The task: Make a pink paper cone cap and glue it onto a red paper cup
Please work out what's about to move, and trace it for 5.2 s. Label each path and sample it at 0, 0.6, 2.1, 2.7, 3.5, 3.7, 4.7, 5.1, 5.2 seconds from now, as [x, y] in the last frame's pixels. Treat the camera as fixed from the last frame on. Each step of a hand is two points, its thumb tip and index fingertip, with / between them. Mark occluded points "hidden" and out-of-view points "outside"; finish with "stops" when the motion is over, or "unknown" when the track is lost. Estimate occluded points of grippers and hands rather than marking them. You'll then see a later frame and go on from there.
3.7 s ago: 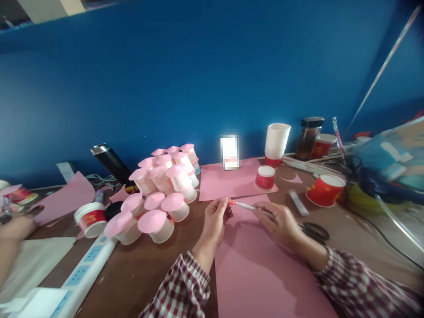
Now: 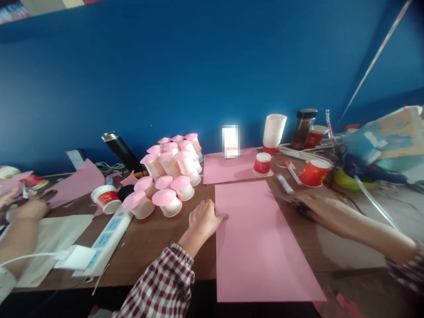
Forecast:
pink paper sheet: [255, 234] [244, 245] [240, 231] [241, 229] stops
black-handled scissors: [296, 205] [297, 209] [294, 219] [292, 216] [299, 217] [296, 211] [281, 210] [281, 206] [281, 206]
left hand: [226, 214]/[214, 210] [222, 218]/[213, 208] [218, 206]/[214, 210] [222, 207]/[219, 208] [221, 206]/[217, 207] [219, 209]/[211, 202] [213, 216]/[207, 204] stops
right hand: [309, 209]/[293, 198] [301, 218]/[288, 209] [297, 224]/[283, 217] [295, 227]/[282, 217] [302, 226]/[288, 219] [306, 224]/[289, 215] [292, 222]/[277, 214] [290, 219]/[277, 213] [289, 217]/[277, 212]

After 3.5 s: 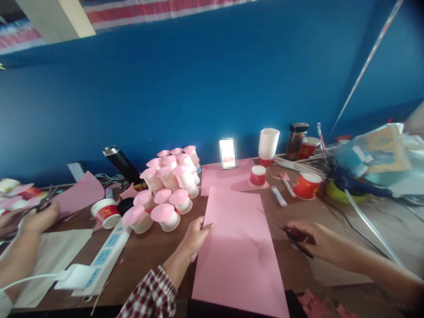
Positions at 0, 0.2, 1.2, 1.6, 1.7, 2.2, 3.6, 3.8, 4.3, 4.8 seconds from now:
pink paper sheet: [237, 243] [240, 245] [238, 246] [237, 245] [239, 245] [234, 240] [260, 245] [254, 227] [243, 223] [237, 218]
black-handled scissors: [290, 236] [288, 230] [275, 230] [275, 226] [275, 226] [266, 232] [305, 196] [310, 202] [293, 208] [283, 197]
left hand: [218, 223]/[214, 222] [216, 224]/[208, 216] [210, 231]/[205, 218] [210, 230]/[205, 216] [210, 229]/[205, 216] [210, 227]/[209, 223] [220, 214]/[222, 210] [217, 192]/[221, 184] [256, 260]/[257, 266] [255, 290]/[264, 300]
right hand: [295, 243]/[282, 235] [298, 240]/[283, 230] [286, 239]/[271, 230] [283, 235]/[271, 228] [282, 233]/[272, 227] [277, 245]/[259, 231] [298, 200]/[294, 191] [304, 205]/[303, 198] [284, 211]/[288, 205] [272, 197]/[276, 196]

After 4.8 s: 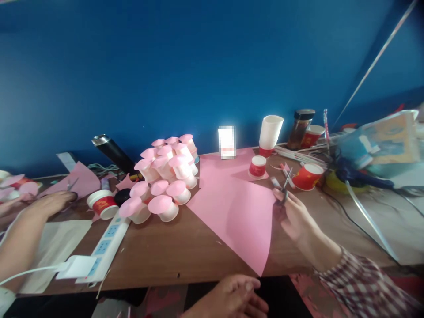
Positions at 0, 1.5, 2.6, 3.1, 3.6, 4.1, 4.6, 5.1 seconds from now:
pink paper sheet: [235, 210] [234, 188] [237, 188] [236, 187] [235, 188] stops
black-handled scissors: [284, 190] [276, 188] [294, 207] [281, 207] [279, 205] [279, 206] [280, 207] [282, 208]
left hand: [252, 280]/[260, 286] [230, 204]/[228, 204] [236, 204]/[237, 201] [237, 203]/[237, 200] [237, 203]/[238, 202] [238, 202]/[239, 202] [237, 203]/[238, 202] [233, 204]/[236, 204]
right hand: [273, 190]/[276, 189] [267, 186]/[272, 182] [291, 208]/[288, 207] [279, 204]/[278, 211] [275, 199]/[275, 209] [275, 200]/[276, 210] [274, 202]/[276, 212] [277, 203]/[279, 214]

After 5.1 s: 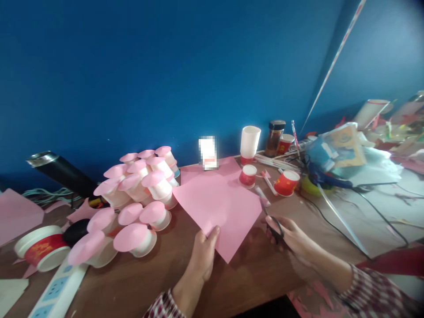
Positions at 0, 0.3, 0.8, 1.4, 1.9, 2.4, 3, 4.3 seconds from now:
black-handled scissors: [270, 222] [270, 222] [272, 224] [275, 225] [277, 227] [279, 229] [276, 228] [267, 232]
left hand: [220, 224]/[223, 221] [219, 227]/[223, 224] [218, 229]/[221, 226] [218, 229]/[221, 226] [215, 228]/[218, 223] [210, 230]/[215, 224] [209, 230]/[214, 224] [180, 215]/[198, 214]
right hand: [265, 217]/[268, 228] [265, 217]/[267, 229] [268, 219]/[268, 228] [269, 222]/[272, 234] [271, 228]/[271, 235] [278, 228]/[277, 238] [274, 229]/[281, 241] [264, 231]/[268, 243]

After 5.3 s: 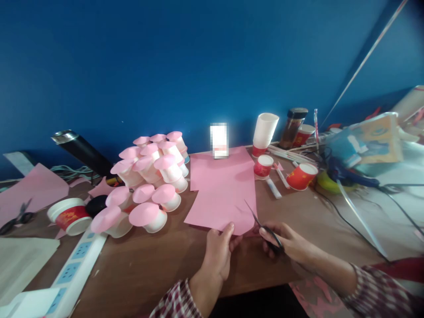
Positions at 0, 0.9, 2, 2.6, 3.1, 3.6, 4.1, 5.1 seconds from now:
pink paper sheet: [224, 199] [223, 195] stops
black-handled scissors: [262, 229] [262, 227] [255, 229] [254, 224] [257, 225] [259, 225] [261, 223] [249, 219]
left hand: [237, 221]/[235, 221] [233, 218]/[233, 218] [224, 216]/[219, 211] [221, 214]/[217, 208] [221, 215]/[217, 209] [221, 216]/[216, 208] [219, 212]/[215, 205] [217, 214]/[214, 208]
right hand: [259, 228]/[260, 240] [258, 228]/[268, 242] [252, 232]/[259, 244] [255, 223]/[256, 236] [256, 226]/[263, 239] [258, 228]/[260, 237] [265, 226]/[260, 235] [249, 222]/[248, 230]

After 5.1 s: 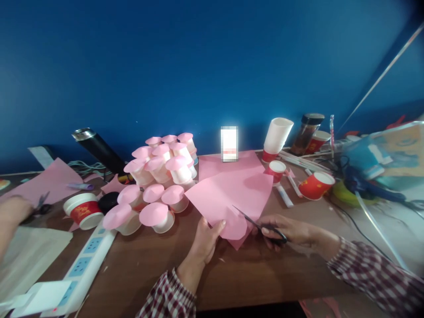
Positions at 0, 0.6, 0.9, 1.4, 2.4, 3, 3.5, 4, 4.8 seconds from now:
pink paper sheet: [231, 197] [235, 198] [238, 197] [246, 195] [242, 196] [239, 195] [238, 194] [240, 196] [242, 196]
black-handled scissors: [260, 227] [262, 226] [265, 229] [266, 244] [260, 232] [259, 231] [252, 231] [249, 228] [245, 225]
left hand: [227, 219]/[223, 212] [229, 219]/[223, 211] [227, 218]/[223, 210] [229, 218]/[226, 215] [219, 210]/[221, 209] [217, 210]/[220, 209] [215, 210]/[218, 209] [220, 214]/[223, 212] [221, 218]/[226, 216]
right hand: [261, 231]/[259, 238] [263, 235]/[272, 241] [264, 236]/[269, 243] [264, 252]/[260, 255] [261, 237]/[259, 245] [263, 231]/[257, 243] [254, 233]/[250, 243] [251, 228]/[249, 240] [245, 228]/[252, 239]

